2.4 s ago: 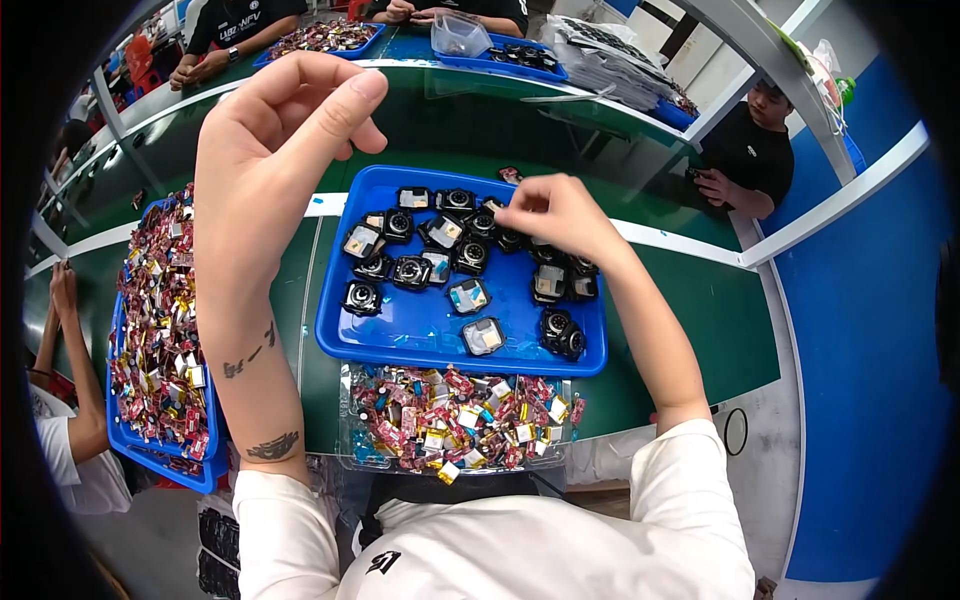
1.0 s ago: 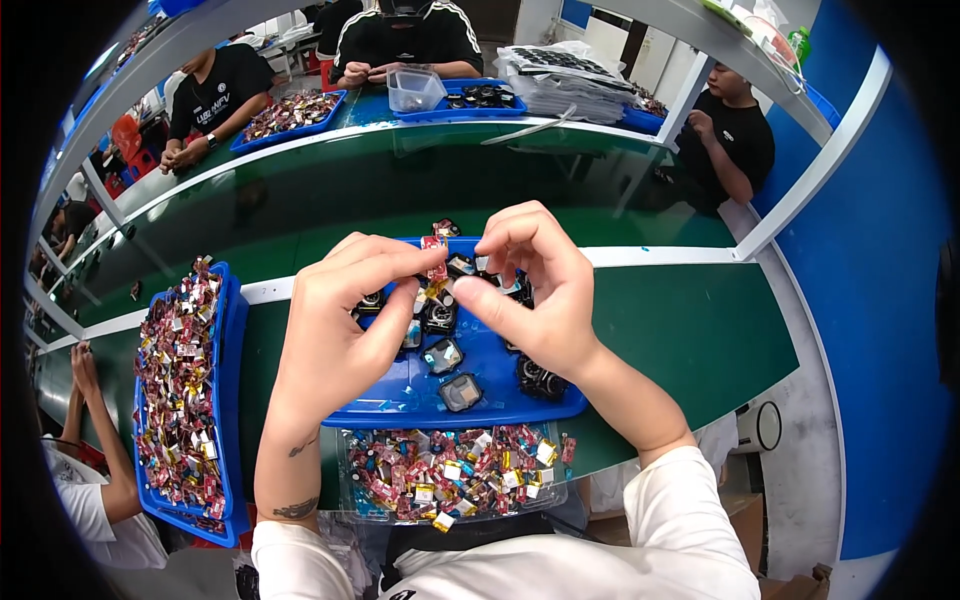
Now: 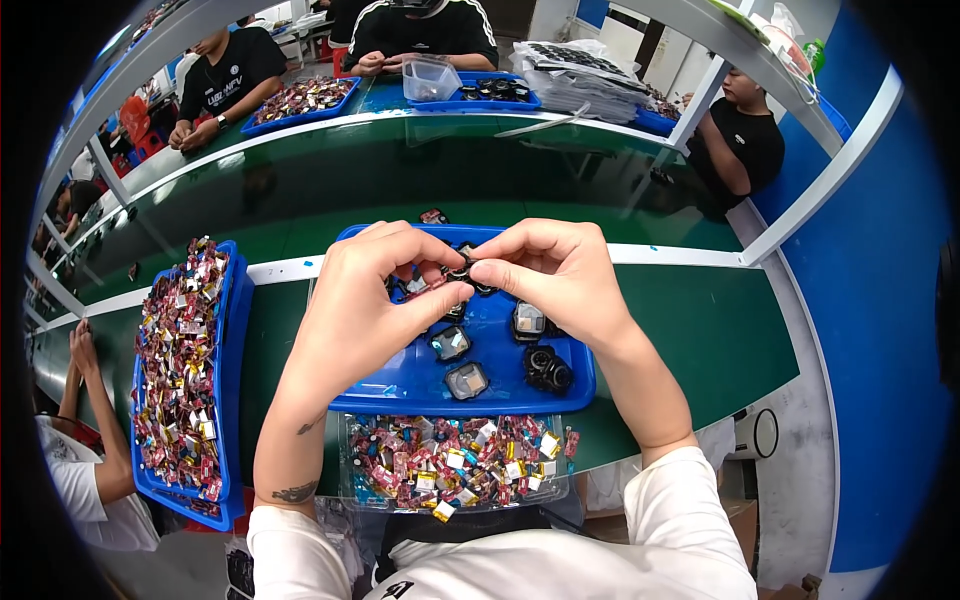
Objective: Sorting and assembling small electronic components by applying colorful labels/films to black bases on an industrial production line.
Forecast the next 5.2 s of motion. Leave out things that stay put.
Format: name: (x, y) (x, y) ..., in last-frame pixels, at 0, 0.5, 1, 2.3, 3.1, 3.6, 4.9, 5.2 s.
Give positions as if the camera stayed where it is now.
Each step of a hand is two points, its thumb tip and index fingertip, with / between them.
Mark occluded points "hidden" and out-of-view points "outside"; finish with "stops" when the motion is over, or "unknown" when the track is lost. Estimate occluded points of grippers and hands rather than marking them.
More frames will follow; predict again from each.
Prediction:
black watch case: (450, 343) (450, 343) (450, 343) (501, 228) (467, 246) (480, 256) (475, 262) (474, 262)
red circuit board with battery: (430, 277) (439, 295) (407, 269) (388, 267) (407, 269) (416, 270) (434, 267) (461, 272)
left hand: (453, 282)/(450, 263) (459, 283)/(457, 286) (443, 262)/(438, 265) (434, 261)/(428, 261) (445, 264)/(437, 264) (449, 259)/(441, 259) (450, 250)/(448, 247) (457, 256)/(457, 244)
right hand: (480, 268)/(480, 262) (486, 276)/(480, 283) (489, 304)/(481, 300) (498, 233)/(509, 222) (476, 252)/(458, 216) (479, 264)/(450, 225) (469, 257)/(450, 230) (479, 248)/(461, 224)

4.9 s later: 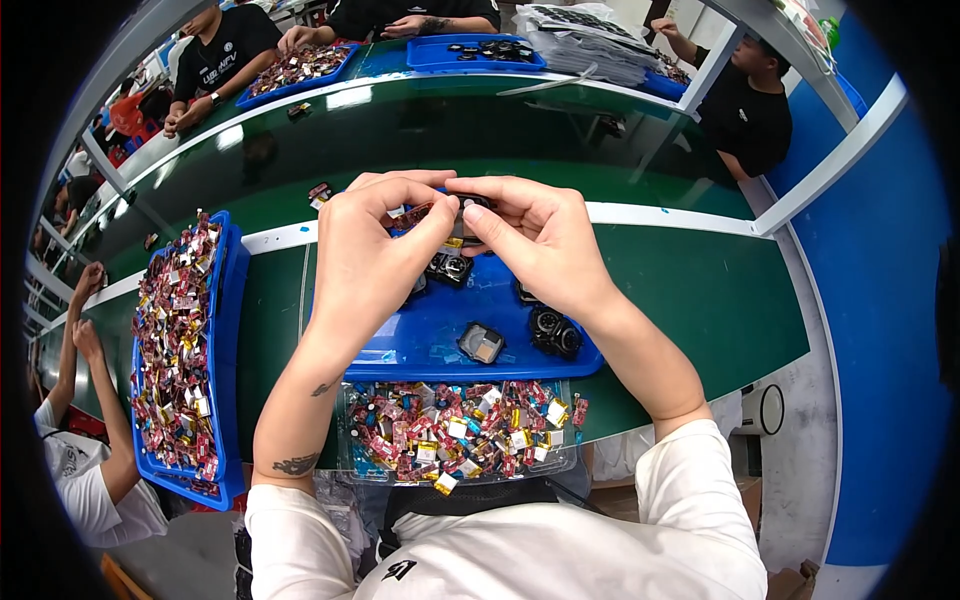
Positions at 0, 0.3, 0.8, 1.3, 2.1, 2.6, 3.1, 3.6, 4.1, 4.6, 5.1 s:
black watch case: (474, 213) (473, 213) (485, 199) (467, 199) (516, 172) (453, 180) stops
red circuit board with battery: (427, 217) (458, 222) (475, 207) (472, 204) (513, 169) (457, 178) stops
red circuit board with battery: hidden hidden hidden hidden hidden hidden (386, 307) (463, 237) (469, 201) (424, 233) (412, 229)
left hand: (448, 203)/(446, 201) (456, 209)/(456, 197) (461, 213)/(461, 205) (461, 205)/(448, 200) (344, 138)/(358, 144) (401, 150)/(384, 173) (412, 202)/(408, 196) (425, 251)/(443, 227) (434, 225)/(427, 211) (449, 234)/(445, 213) (458, 224)/(453, 221)
right hand: (469, 210)/(448, 182) (479, 200)/(460, 176) (490, 194)/(484, 176) (484, 200)/(479, 181) (518, 162)/(518, 163) (456, 419)/(436, 396) (413, 321)/(402, 305) (474, 229)/(459, 209) (485, 185)/(485, 181) (477, 210)/(477, 192) (497, 202)/(492, 221)

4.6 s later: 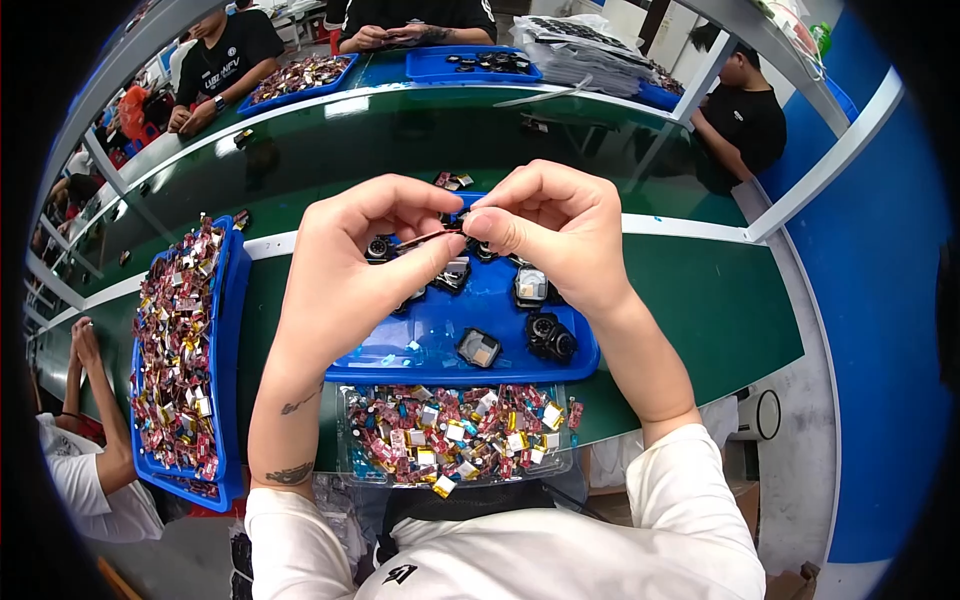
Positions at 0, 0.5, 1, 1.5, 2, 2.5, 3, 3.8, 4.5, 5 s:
black watch case: (478, 348) (478, 348) (478, 348) (460, 234) (458, 224) (457, 225) (479, 202) (494, 213) (529, 182) (472, 187)
red circuit board with battery: (427, 238) (415, 236) (394, 228) (384, 236) (405, 240) (405, 245) (458, 207) (480, 215) (525, 182) (475, 186)
left hand: (451, 240)/(447, 219) (460, 230)/(455, 228) (442, 221)/(436, 227) (428, 223)/(425, 224) (429, 223)/(427, 219) (431, 225)/(425, 223) (438, 226)/(435, 205) (463, 226)/(454, 226) (354, 150)/(356, 196) (363, 142)/(377, 168)
right hand: (478, 217)/(478, 200) (496, 209)/(492, 228) (501, 308)/(502, 289) (462, 260)/(458, 245) (466, 236)/(464, 205) (462, 236)/(461, 209) (498, 199)/(503, 185) (492, 214)/(497, 193) (526, 171)/(534, 169) (467, 289)/(462, 268)

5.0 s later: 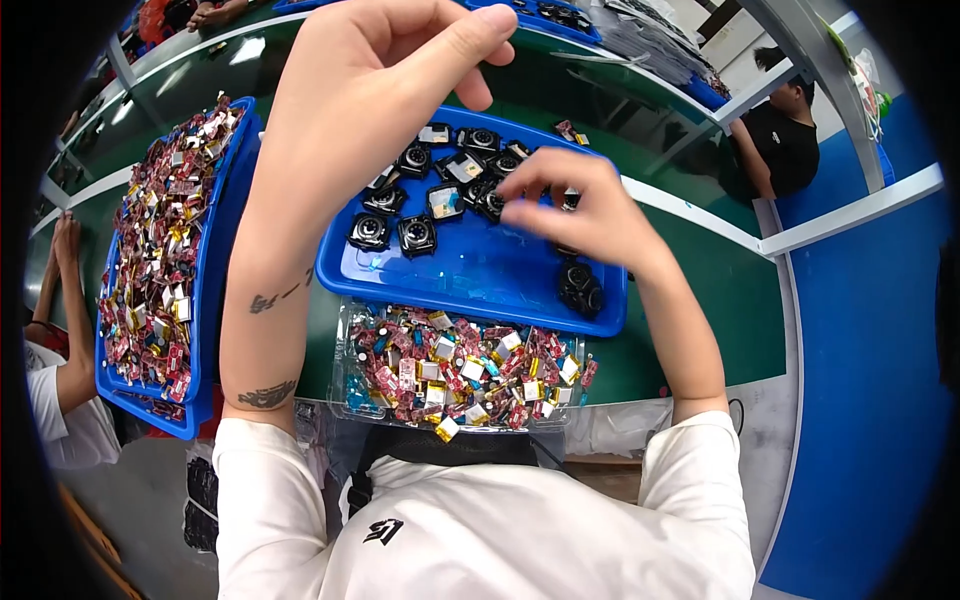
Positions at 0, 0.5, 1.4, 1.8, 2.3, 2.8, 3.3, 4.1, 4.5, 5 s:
black watch case: (577, 236) (577, 236) (577, 236) (577, 236) (577, 236) (577, 236) (577, 236) (576, 180) (583, 180) (580, 187)
red circuit board with battery: hidden hidden (565, 207) (568, 182) (553, 186) (509, 162) (499, 142) (499, 145) (516, 173) (515, 181)
left hand: (509, 22)/(495, 58) (554, 78)/(533, 98) (541, 191)/(555, 176) (538, 191)/(539, 160) (546, 189)/(545, 172) (549, 170)/(539, 164) (558, 156)/(543, 154) (537, 160)/(528, 159) (548, 172)/(541, 162) (546, 177)/(540, 165)
right hand: (520, 222)/(516, 199) (470, 390)/(454, 355) (585, 200)/(594, 156) (592, 192)/(596, 161) (601, 183)/(599, 158) (612, 174)/(608, 147) (562, 199)/(577, 187) (567, 176)/(555, 162) (562, 191)/(542, 147) (557, 199)/(534, 147)

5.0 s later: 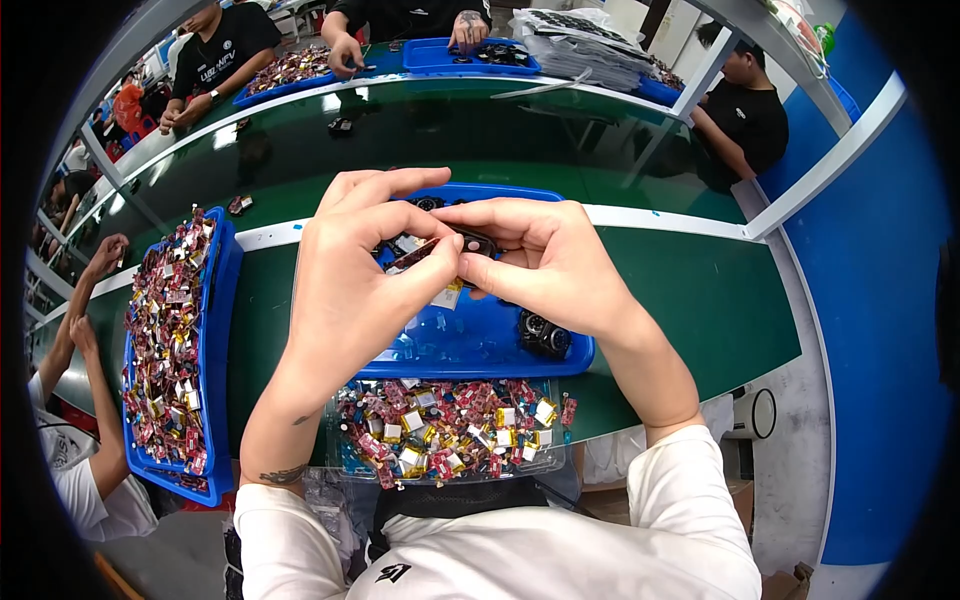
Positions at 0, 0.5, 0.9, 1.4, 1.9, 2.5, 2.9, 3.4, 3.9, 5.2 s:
black watch case: (474, 246) (474, 244) (472, 219) (471, 217) (476, 213) (476, 276) (479, 273) (470, 242) (485, 233) (489, 164)
red circuit board with battery: (418, 255) (415, 255) (442, 230) (444, 224) (437, 223) (457, 302) (456, 303) (454, 256) (465, 237) (483, 169)
left hand: (444, 244)/(439, 233) (440, 240)/(439, 232) (442, 231)/(449, 206) (435, 226)/(433, 207) (441, 226)/(436, 200) (441, 276)/(457, 242) (454, 273)/(463, 250) (443, 258)/(453, 214) (436, 236)/(421, 223) (360, 166)/(346, 169)
right hand: (459, 262)/(434, 217) (473, 247)/(441, 209) (485, 215)/(456, 182) (490, 213)/(456, 179) (486, 215)/(461, 172) (471, 287)/(446, 208) (474, 282)/(444, 208) (482, 240)/(454, 198) (480, 220)/(463, 195) (489, 160)/(490, 151)

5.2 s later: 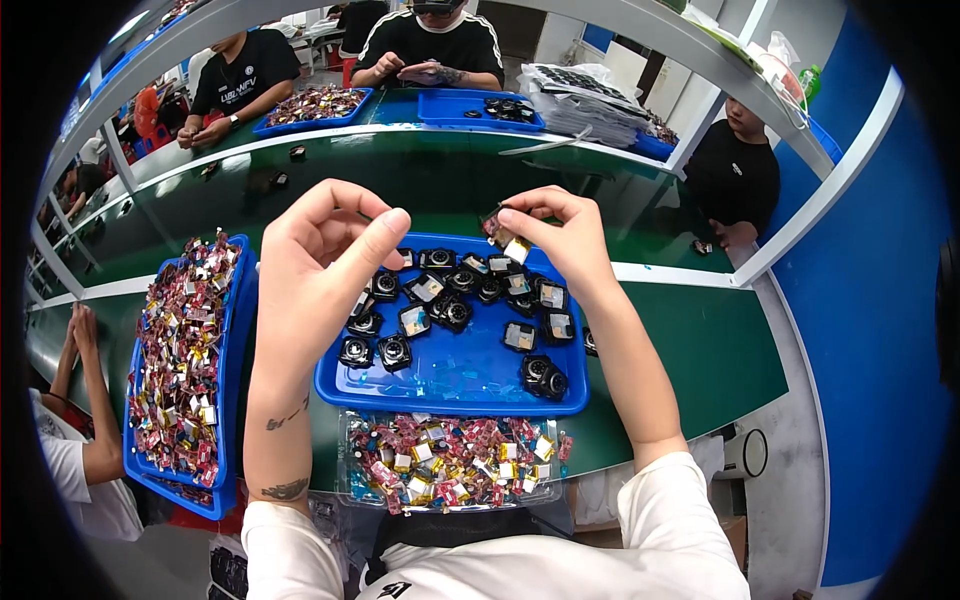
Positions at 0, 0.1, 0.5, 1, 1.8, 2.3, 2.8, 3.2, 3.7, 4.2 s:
black watch case: (502, 225) (496, 214) (492, 224) (446, 236) stops
red circuit board with battery: (498, 229) (492, 215) (488, 225) (445, 234) stops
red circuit board with battery: hidden hidden hidden hidden (433, 346) (470, 298) (484, 279) (489, 288) (487, 283) (462, 292)
small silver battery with wires: hidden hidden hidden hidden (439, 386) (481, 370) stops
left hand: (401, 221)/(386, 222) (385, 215)/(377, 218) (388, 198)/(387, 216) (421, 206)/(405, 237) (458, 310)/(442, 296) (452, 305)/(446, 285) (465, 299)/(467, 269) (465, 299)/(461, 279) (474, 294)/(456, 287) (484, 302)/(475, 290)
right hand: (499, 218)/(499, 209) (500, 205)/(502, 203) (489, 218)/(499, 214) (391, 452)/(378, 437) (466, 313)/(473, 303) (490, 279)/(498, 275) (518, 270)/(533, 245) (506, 283)/(522, 244) (502, 275)/(500, 254) (506, 268)/(506, 250)

